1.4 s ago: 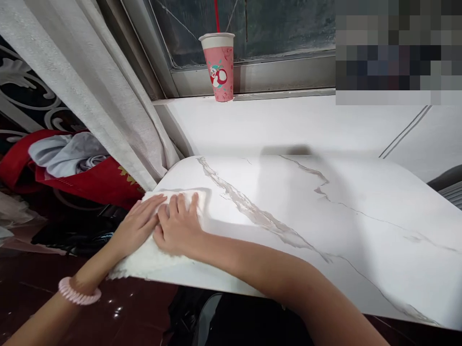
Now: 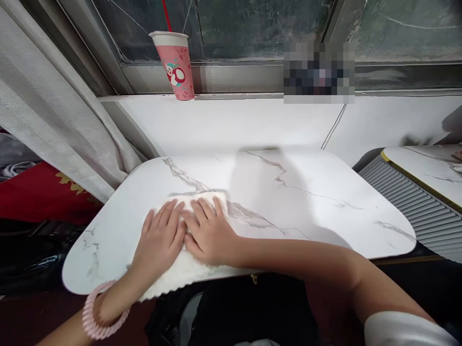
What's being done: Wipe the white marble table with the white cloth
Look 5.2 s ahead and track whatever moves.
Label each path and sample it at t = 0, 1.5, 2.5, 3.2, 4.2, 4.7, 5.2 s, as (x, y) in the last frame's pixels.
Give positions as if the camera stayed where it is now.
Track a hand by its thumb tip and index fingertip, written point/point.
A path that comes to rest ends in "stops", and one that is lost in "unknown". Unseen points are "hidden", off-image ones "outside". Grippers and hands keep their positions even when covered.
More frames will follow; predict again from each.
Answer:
white cloth: (182, 242) (225, 169) (258, 198) (252, 163) (290, 241) (281, 190) (269, 162)
left hand: (182, 223)/(187, 203) (222, 158)/(223, 152) (257, 183)/(256, 174) (251, 150)/(250, 148) (292, 227)/(287, 200) (286, 182)/(280, 165) (271, 152)/(265, 147)
right hand: (186, 235)/(183, 211) (226, 163)/(223, 156) (259, 191)/(253, 178) (254, 154)/(249, 149) (294, 230)/(280, 204) (281, 174)/(278, 162) (272, 149)/(268, 145)

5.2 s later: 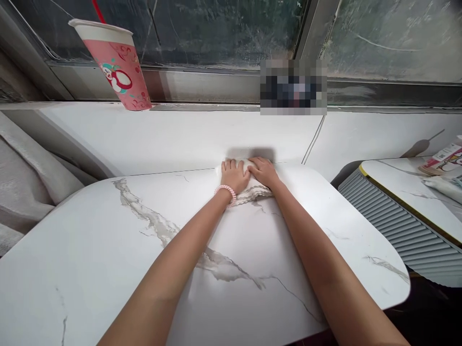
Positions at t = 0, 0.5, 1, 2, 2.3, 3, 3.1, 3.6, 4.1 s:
white cloth: (247, 181) (259, 185) (279, 215) (270, 234) (256, 199) (238, 186) (235, 191) (240, 243) (208, 309)
left hand: (248, 170)/(243, 163) (263, 176)/(255, 165) (281, 199)/(273, 191) (272, 215)/(272, 203) (254, 185)/(256, 179) (234, 174)/(233, 168) (233, 178)/(233, 171) (236, 225)/(235, 208) (202, 276)/(207, 249)
right hand: (249, 166)/(246, 161) (265, 170)/(262, 164) (284, 195)/(277, 186) (275, 211)/(270, 200) (260, 182)/(257, 176) (241, 172)/(239, 166) (240, 177)/(238, 170) (242, 223)/(240, 205) (209, 282)/(205, 250)

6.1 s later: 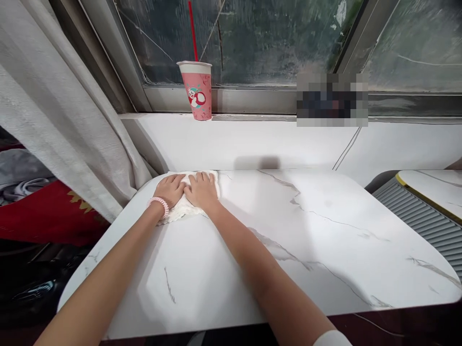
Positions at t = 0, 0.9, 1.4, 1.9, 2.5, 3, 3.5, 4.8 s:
white cloth: (186, 196) (165, 257) (222, 184) (227, 197) (259, 288) (250, 197) (250, 184) (302, 241)
left hand: (183, 184)/(187, 178) (161, 232)/(164, 217) (219, 173)/(220, 167) (223, 186)/(224, 178) (254, 264)/(252, 235) (250, 182)/(245, 175) (250, 173)/(246, 167) (310, 226)/(296, 206)
right hand: (187, 185)/(190, 179) (162, 245)/(162, 229) (224, 177)/(219, 170) (228, 191)/(224, 181) (269, 269)/(251, 245) (257, 178)/(252, 174) (256, 171)/(254, 165) (313, 222)/(303, 207)

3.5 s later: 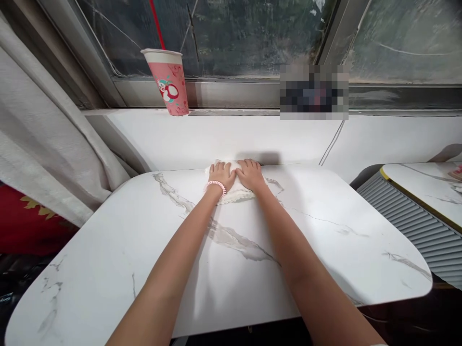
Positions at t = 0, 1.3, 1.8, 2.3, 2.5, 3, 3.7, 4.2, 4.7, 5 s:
white cloth: (233, 183) (281, 241) (264, 185) (284, 183) (284, 187) (309, 243) (346, 235) (309, 196) (300, 180) (302, 181)
left hand: (232, 171)/(230, 165) (288, 225)/(277, 205) (268, 176)/(262, 168) (289, 174)/(279, 166) (289, 178)/(280, 169) (327, 230)/(314, 208) (359, 228)/(343, 207) (316, 186)/(309, 177) (305, 168)/(301, 165) (308, 171)/(303, 166)
right hand: (238, 170)/(237, 163) (292, 221)/(283, 205) (272, 175)/(267, 167) (290, 172)/(286, 165) (291, 177)/(286, 169) (324, 224)/(316, 209) (354, 216)/(342, 207) (317, 182)/(309, 176) (307, 167)/(302, 161) (310, 170)/(304, 164)

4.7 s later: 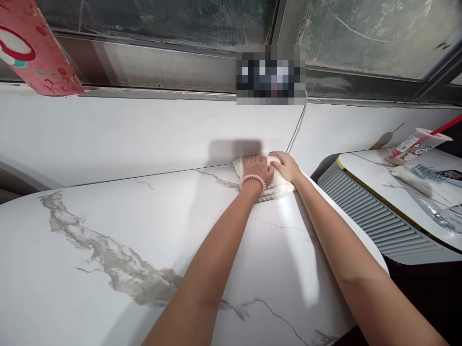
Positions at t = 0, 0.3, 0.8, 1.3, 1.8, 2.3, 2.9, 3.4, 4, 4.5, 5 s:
white cloth: (266, 178) (268, 179) (301, 214) (283, 274) (232, 241) (210, 195) (155, 210) outside (42, 311) (64, 225) (1, 245)
left hand: (269, 164)/(266, 161) (273, 168)/(268, 161) (308, 203)/(297, 188) (294, 261)/(286, 231) (232, 227)/(234, 206) (210, 185)/(214, 175) (149, 199)/(157, 186) outside/(134, 296) (35, 286)/(70, 252) (61, 206)/(81, 193) outside/(18, 211)
right hand: (272, 162)/(267, 156) (275, 166)/(269, 159) (308, 199)/(301, 186) (296, 252)/(289, 229) (238, 220)/(234, 202) (216, 183)/(215, 173) (160, 195)/(162, 183) outside/(120, 299) (65, 287)/(40, 267) (72, 208)/(65, 201) (6, 231)/(11, 214)

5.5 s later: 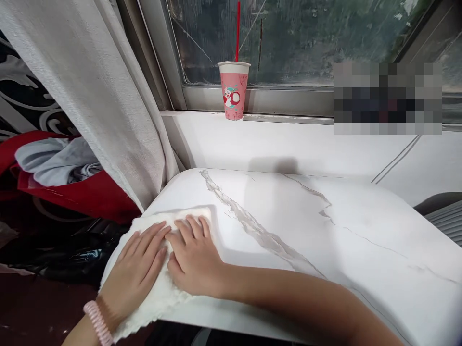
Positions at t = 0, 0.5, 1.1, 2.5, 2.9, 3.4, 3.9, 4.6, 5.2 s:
white cloth: (160, 267) (209, 250) (246, 186) (288, 195) (290, 186) (303, 205) (349, 292) (331, 215) (337, 195)
left hand: (164, 252)/(174, 227) (208, 235)/(215, 218) (245, 177)/(247, 173) (291, 185)/(292, 179) (294, 176)/(291, 170) (307, 196)/(302, 186) (368, 288)/(353, 248) (343, 206)/(327, 186) (341, 187)/(333, 176)
right hand: (169, 256)/(166, 234) (218, 241)/(211, 224) (253, 181)/(246, 174) (295, 184)/(287, 179) (298, 176)/(293, 168) (311, 196)/(304, 186) (366, 273)/(352, 243) (340, 199)/(332, 190) (346, 182)/(339, 176)

